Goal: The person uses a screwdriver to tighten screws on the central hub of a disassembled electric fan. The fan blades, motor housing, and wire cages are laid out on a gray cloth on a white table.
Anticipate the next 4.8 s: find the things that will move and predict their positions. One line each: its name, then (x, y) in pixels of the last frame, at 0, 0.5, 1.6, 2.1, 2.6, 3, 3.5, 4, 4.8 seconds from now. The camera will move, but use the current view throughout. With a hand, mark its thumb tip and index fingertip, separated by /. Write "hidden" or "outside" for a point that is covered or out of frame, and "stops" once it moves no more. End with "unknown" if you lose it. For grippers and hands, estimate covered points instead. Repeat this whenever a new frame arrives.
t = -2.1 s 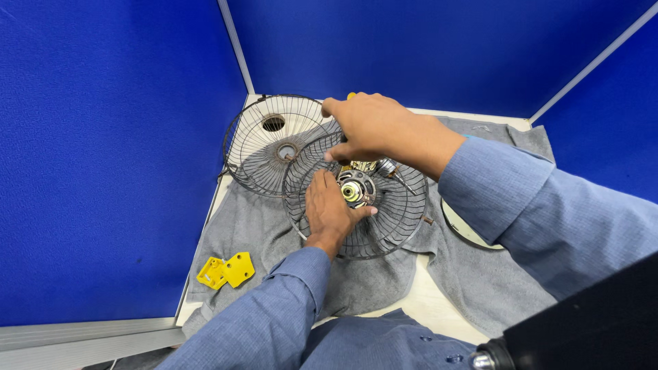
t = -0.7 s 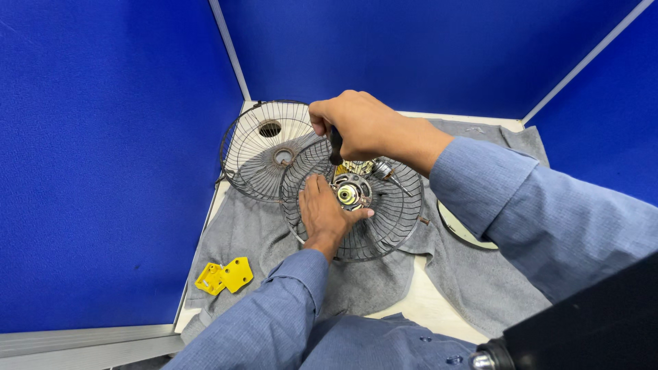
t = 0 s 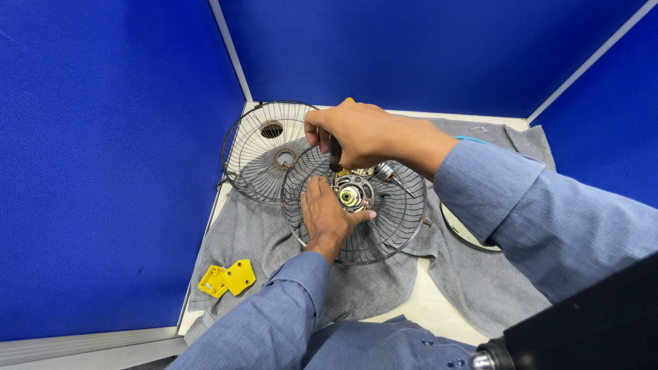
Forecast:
left hand: (375, 216)/(320, 176) (375, 214)/(321, 175) (335, 177)/(335, 172) (342, 174)/(333, 175) (337, 181)/(333, 168) (338, 180)/(333, 172) (340, 174)/(334, 168) (339, 179)/(336, 171) (337, 180)/(332, 176)
right hand: (340, 170)/(317, 139) (340, 150)/(331, 124) (314, 142)/(337, 114) (320, 155)/(313, 113) (342, 150)/(327, 125) (319, 135)/(342, 121) (331, 153)/(310, 118) (343, 153)/(331, 142) (330, 161)/(321, 135)

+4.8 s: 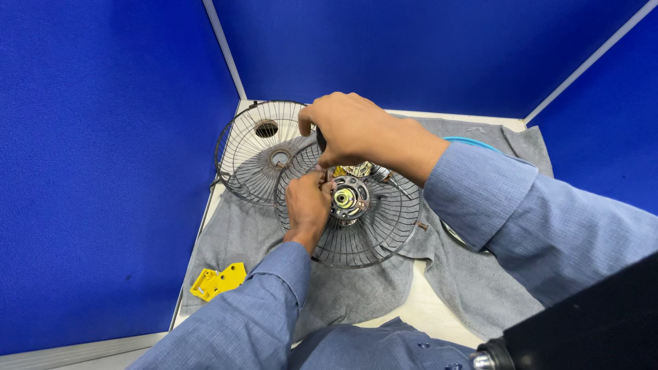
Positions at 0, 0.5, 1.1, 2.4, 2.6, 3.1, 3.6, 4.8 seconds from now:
black-handled screwdriver: (323, 148) (328, 157) (329, 157) (336, 157) (330, 157) (332, 156) (322, 147) (340, 154)
right hand: (323, 161)/(314, 134) (335, 152)/(321, 142) (336, 148)/(321, 141) (335, 146)/(341, 139) (337, 148)/(326, 145) (308, 135)/(331, 108) (324, 155)/(312, 128) (348, 148)/(339, 141)

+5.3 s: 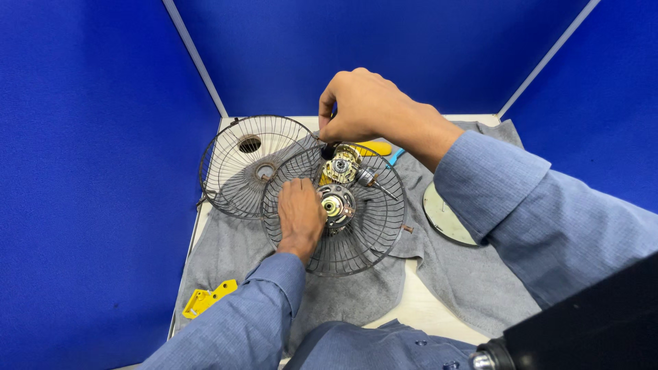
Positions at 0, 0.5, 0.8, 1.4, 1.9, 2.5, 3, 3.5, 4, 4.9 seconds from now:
black-handled screwdriver: (328, 150) (343, 151) (347, 159) (348, 164) (348, 164) (348, 163) (349, 164) (348, 164) (350, 163) (351, 134)
left hand: (319, 195)/(311, 190) (312, 200)/(318, 191) (318, 196)/(313, 190) (319, 196)/(313, 195) (316, 197)/(319, 188) (316, 199)/(315, 189) (321, 198)/(319, 187) (323, 196)/(309, 208) (318, 197)/(318, 189) (321, 200)/(323, 192)
right hand: (330, 135)/(330, 128) (347, 139)/(349, 131) (349, 150)/(349, 141) (346, 155)/(350, 145) (346, 155)/(350, 143) (346, 154)/(351, 144) (346, 156)/(351, 144) (346, 155)/(350, 146) (348, 152)/(353, 144) (369, 123)/(367, 135)

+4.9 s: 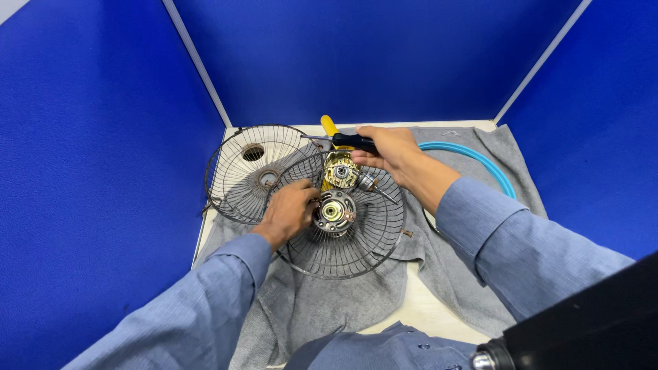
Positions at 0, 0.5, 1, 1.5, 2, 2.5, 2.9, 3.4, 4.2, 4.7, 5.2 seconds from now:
black-handled screwdriver: (344, 140) (350, 153) (363, 190) (340, 206) (337, 206) (338, 206) (338, 206) (338, 204) (341, 205) (339, 204) (385, 177)
left hand: (316, 205)/(318, 198) (321, 205)/(315, 196) (316, 209)/(313, 197) (319, 203)/(315, 205) (317, 212)/(312, 204) (320, 205)/(312, 218) (318, 206)/(312, 203) (319, 209)/(314, 199) (327, 200)/(312, 211) (318, 191)/(309, 197) (362, 178)/(359, 198)
right hand: (361, 128)/(360, 140) (367, 146)/(362, 155) (357, 210)/(354, 207) (343, 229)/(340, 213) (342, 230)/(340, 212) (341, 230)/(339, 214) (342, 229)/(340, 214) (342, 228)/(341, 213) (342, 229)/(341, 213) (342, 227)/(341, 211) (367, 193)/(371, 184)

